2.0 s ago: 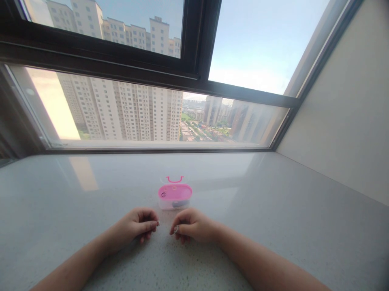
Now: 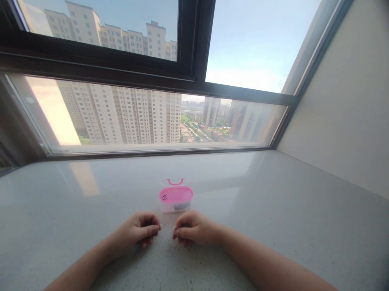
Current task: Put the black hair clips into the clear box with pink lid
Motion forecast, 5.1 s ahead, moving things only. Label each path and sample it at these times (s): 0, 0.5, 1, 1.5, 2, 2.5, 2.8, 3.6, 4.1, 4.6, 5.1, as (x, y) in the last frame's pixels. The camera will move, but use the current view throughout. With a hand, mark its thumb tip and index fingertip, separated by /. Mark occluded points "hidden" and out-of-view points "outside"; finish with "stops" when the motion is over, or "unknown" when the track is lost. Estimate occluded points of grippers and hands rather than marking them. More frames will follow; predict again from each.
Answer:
left hand: (164, 228)/(159, 232) (163, 228)/(158, 232) (163, 228)/(158, 231) (163, 228)/(159, 232) (163, 228)/(159, 231) (163, 228)/(158, 231) (163, 229)/(158, 231) (164, 229)/(159, 232) (165, 227)/(161, 231) (173, 231)/(171, 240) (173, 233)/(172, 241)

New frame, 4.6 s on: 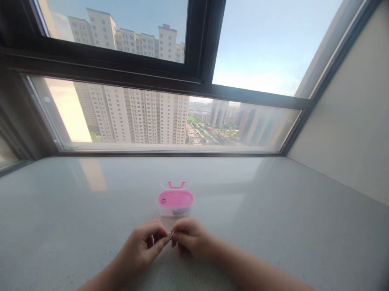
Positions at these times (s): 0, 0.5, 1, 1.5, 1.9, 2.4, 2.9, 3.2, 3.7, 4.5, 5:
clear box with pink lid: (176, 203) (176, 203) (176, 203) (176, 203) (176, 203) (176, 203) (176, 204) (177, 205) (177, 206) (223, 185) (225, 185)
small hair clip: (171, 235) (171, 235) (169, 228) (172, 216) (174, 208) (176, 198) hidden hidden hidden hidden hidden
left hand: (170, 237)/(167, 246) (169, 238)/(169, 247) (164, 227)/(167, 233) (171, 199)/(172, 204) (172, 199)/(172, 204) (157, 174)/(161, 176) (162, 176)/(168, 185) (177, 198)/(169, 201) (179, 198)/(171, 200) (156, 182)/(154, 182) (153, 185)/(146, 194)
right hand: (170, 237)/(172, 245) (171, 240)/(171, 247) (171, 242)/(164, 240) (172, 245)/(162, 243) (171, 246)/(162, 244) (188, 208)/(196, 187) (181, 213)/(203, 178) (179, 225)/(190, 185) (177, 217)/(176, 193) (216, 185)/(220, 177) (190, 199)/(191, 194)

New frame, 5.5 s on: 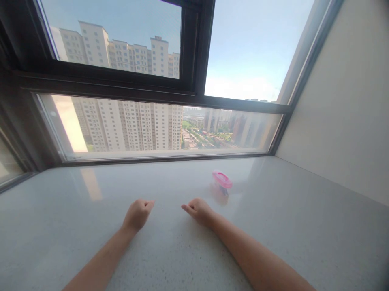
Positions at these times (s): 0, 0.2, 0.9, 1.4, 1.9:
left hand: (154, 200)/(144, 208) (157, 202)/(147, 209) (162, 213)/(151, 217) (163, 214)/(154, 225) (163, 214)/(155, 227)
right hand: (183, 206)/(194, 216) (183, 207)/(196, 213) (185, 216)/(194, 219) stops

